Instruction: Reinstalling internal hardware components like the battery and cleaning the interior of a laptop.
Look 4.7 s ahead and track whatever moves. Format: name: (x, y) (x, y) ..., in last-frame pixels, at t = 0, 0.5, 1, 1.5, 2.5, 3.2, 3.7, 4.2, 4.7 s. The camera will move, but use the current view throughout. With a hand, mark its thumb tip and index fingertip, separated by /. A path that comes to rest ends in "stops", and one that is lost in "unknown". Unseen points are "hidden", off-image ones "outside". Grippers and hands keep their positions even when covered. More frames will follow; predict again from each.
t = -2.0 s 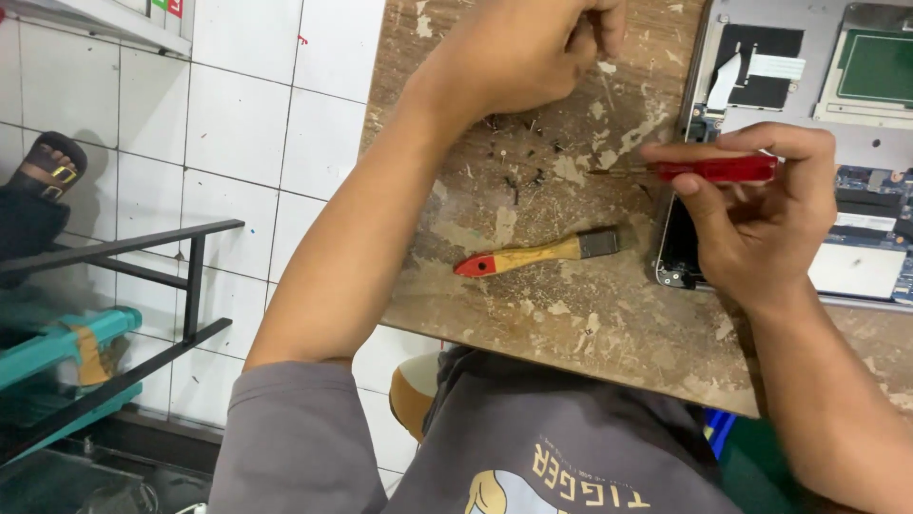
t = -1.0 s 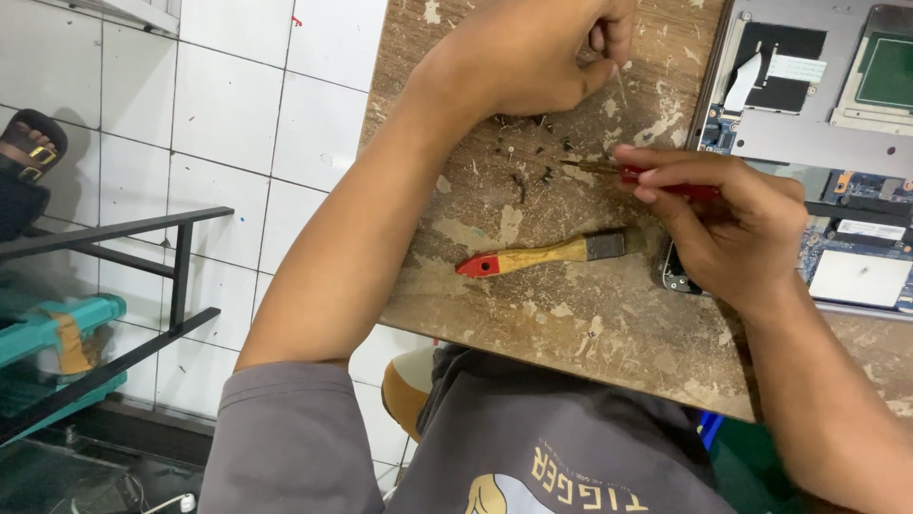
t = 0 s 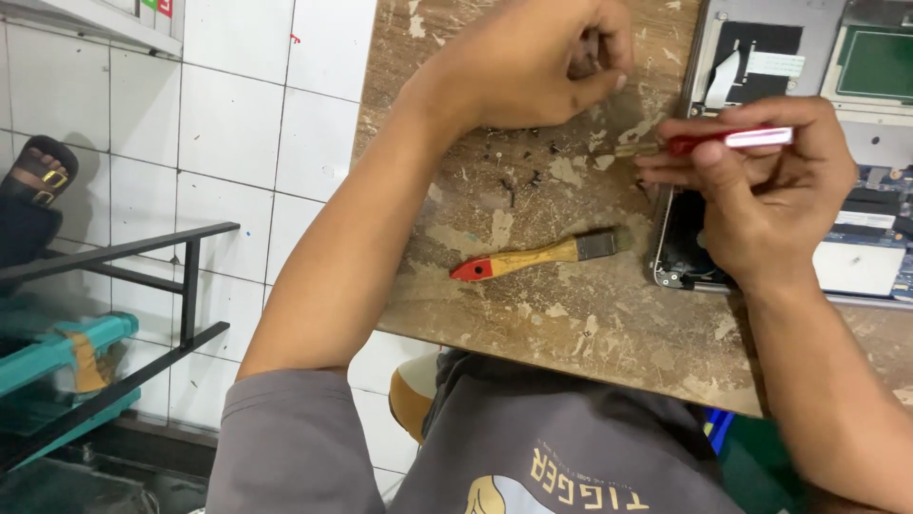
red-handled screwdriver: (699, 143) (759, 130) (745, 139) (578, 151) (578, 144) (772, 91) (777, 88) (796, 86) (805, 105)
left hand: (616, 81)/(614, 87) (614, 170)/(622, 151) (570, 131)/(570, 146) (557, 118)/(579, 117) (561, 91)/(587, 108) (622, 138)/(625, 138) (630, 139)/(649, 110) (642, 125)/(646, 121) (644, 123)/(645, 119)
right hand: (699, 141)/(728, 121) (766, 122)/(828, 84) (761, 137)/(825, 103) (568, 155)/(601, 134) (572, 144)/(603, 130) (788, 82)/(842, 59) (790, 76)/(845, 59) (818, 65)/(876, 53) (810, 89)/(876, 90)

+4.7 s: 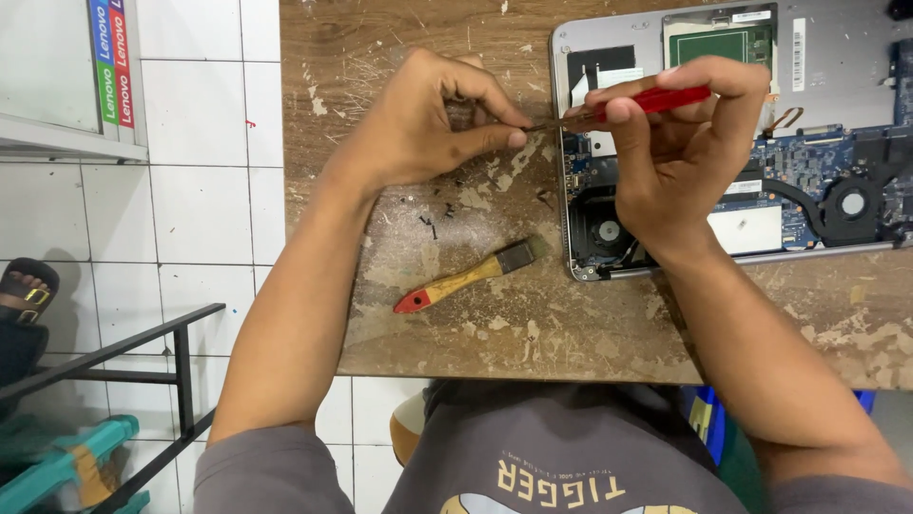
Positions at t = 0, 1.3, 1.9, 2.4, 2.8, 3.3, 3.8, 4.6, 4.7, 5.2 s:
red-handled screwdriver: (622, 109) (689, 83) (630, 177) (616, 179) (600, 191) (602, 184) (605, 187) (599, 183) stops
left hand: (525, 144)/(523, 140) (566, 152)/(555, 158) (544, 176)/(575, 166) (543, 177)/(570, 169) (546, 176)/(565, 177) (599, 163)/(620, 136) (631, 205)/(643, 170) (636, 195)/(638, 183) (642, 219)/(632, 184) (645, 225)/(616, 186)
right hand: (622, 95)/(666, 88) (674, 76)/(768, 39) (611, 191)/(664, 154) (600, 190)/(648, 164) (596, 202)/(618, 169) (584, 193)/(622, 173) (593, 197)/(635, 132) (594, 190)/(612, 192) (583, 191)/(612, 187) (573, 198)/(602, 194)

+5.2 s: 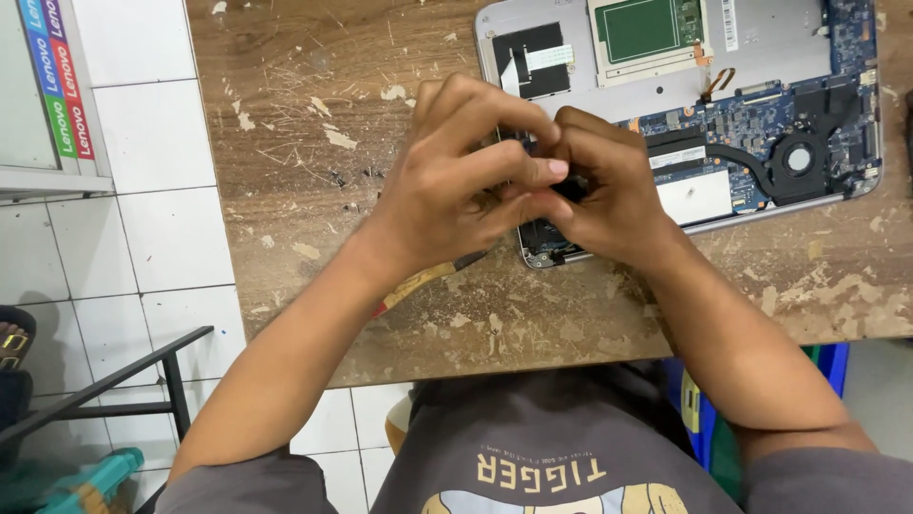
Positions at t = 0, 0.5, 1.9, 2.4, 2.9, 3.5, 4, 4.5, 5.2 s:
red-handled screwdriver: (528, 176) (527, 173) hidden hidden hidden (759, 55) (783, 54) (768, 76) (814, 62)
left hand: (572, 215)/(542, 178) (562, 180)/(543, 166) (559, 179)/(553, 160) (563, 186)/(550, 173) (564, 192)/(568, 174) (520, 177)/(561, 105) (570, 163)/(580, 128) (570, 145)/(626, 124) (557, 126)/(614, 131)
right hand: (509, 193)/(539, 185) (515, 173)/(551, 183) (527, 169)/(519, 173) (527, 185)/(519, 165) (524, 175)/(562, 193) (779, 28)/outside (770, 47)/outside (746, 74)/(825, 13) (784, 65)/outside

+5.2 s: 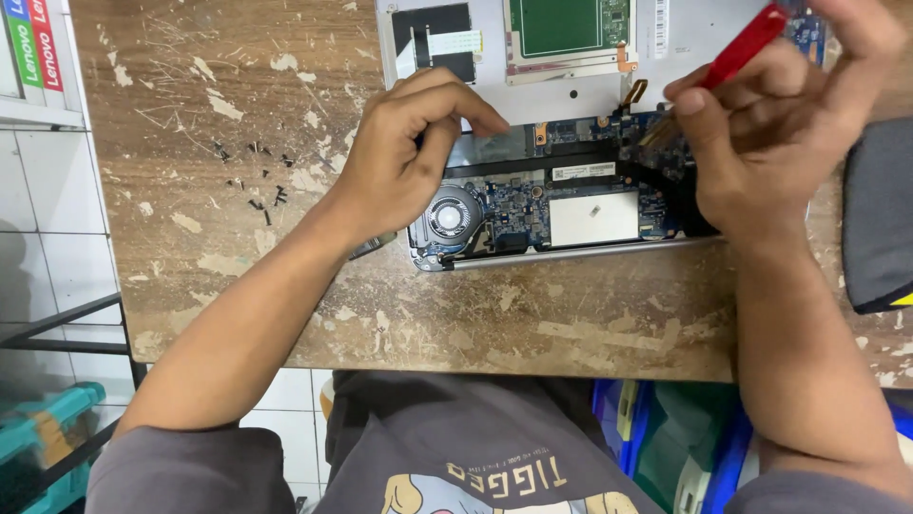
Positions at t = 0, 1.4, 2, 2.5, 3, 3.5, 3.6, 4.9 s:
red-handled screwdriver: (710, 80) (908, 35) (875, 54) (842, 98) (823, 111) (825, 111) (823, 110) (818, 143)
left hand: (440, 117)/(498, 131) (498, 138)/(491, 135) (500, 142)/(492, 129) (499, 144)/(484, 138) (489, 146)/(472, 140) (485, 146)/(468, 143) (483, 145)/(464, 143) (487, 109)/(509, 105)
right hand: (688, 80)/(796, 17) (911, 31)/outside (862, 87)/(899, 67) (834, 122)/(837, 89) (810, 129)/(829, 105) (814, 126)/(824, 106) (815, 126)/(825, 105) (820, 125)/(819, 91)

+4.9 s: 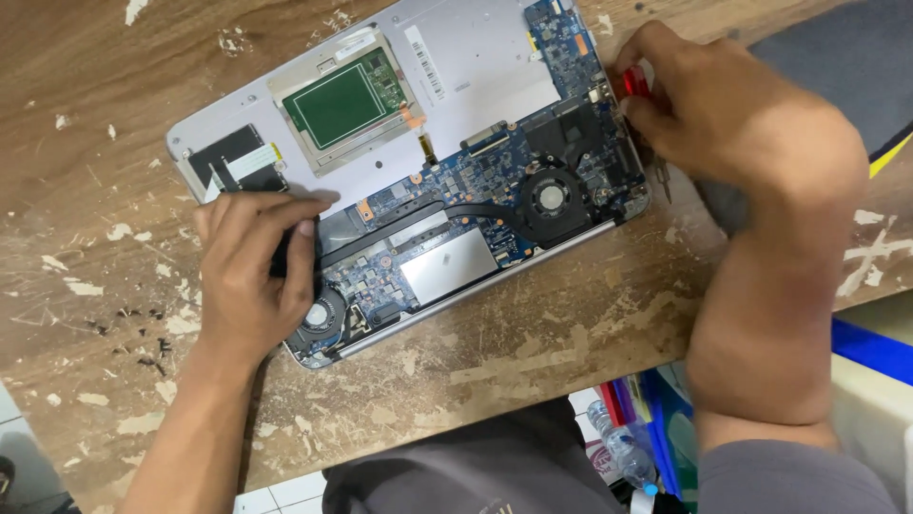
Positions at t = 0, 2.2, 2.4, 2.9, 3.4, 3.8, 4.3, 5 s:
red-handled screwdriver: (645, 117) (713, 71) (717, 63) (690, 107) (675, 148) (663, 173) (669, 173) (651, 134)
left hand: (304, 215)/(323, 203) (231, 238)/(262, 220) (242, 235)/(241, 202) (251, 213)/(240, 192) (272, 217)/(257, 190) (273, 209)/(272, 180) stops
right hand: (637, 103)/(626, 69) (688, 46)/(683, 50) (704, 19)/(697, 31) (665, 65)/(668, 71) (655, 119)/(656, 131) (640, 155)/(650, 163) (622, 160)/(652, 178) (618, 117)/(622, 114)

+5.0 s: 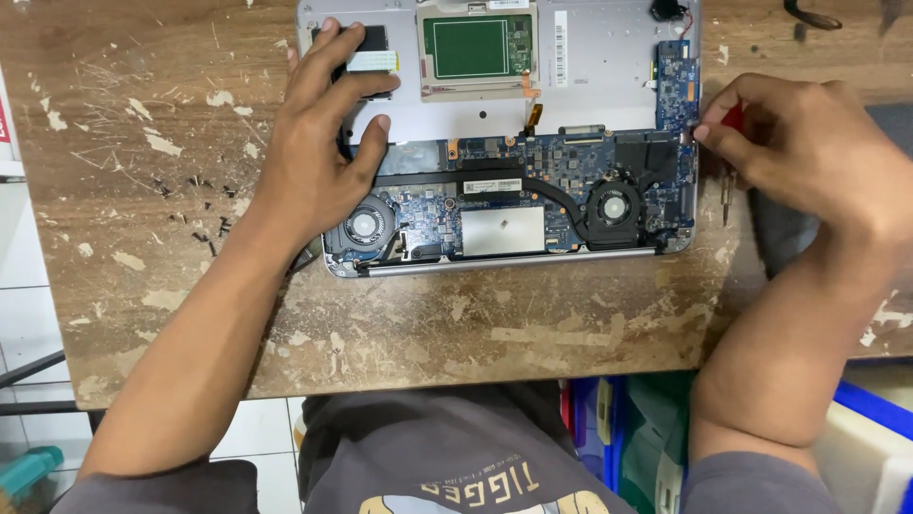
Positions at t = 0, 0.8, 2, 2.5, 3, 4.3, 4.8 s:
red-handled screwdriver: (729, 157) (715, 151) (536, 193) (537, 180) (531, 187) (369, 258) (361, 266)
small wooden brush with red tip: (298, 261) (298, 261) (205, 319) (114, 220) hidden (47, 131) (47, 131)
left hand: (379, 120)/(395, 88) (357, 99)/(358, 67) (264, 303)/(234, 286) (156, 209)/(140, 190) (145, 73)/(163, 67) (290, 270)/(291, 238) (289, 269)/(291, 242)
right hand: (704, 134)/(707, 133) (711, 145)/(701, 113) (532, 182)/(541, 116) (530, 165)/(551, 108) (530, 174)/(559, 110) (348, 273)/(340, 232) (344, 278)/(339, 245)

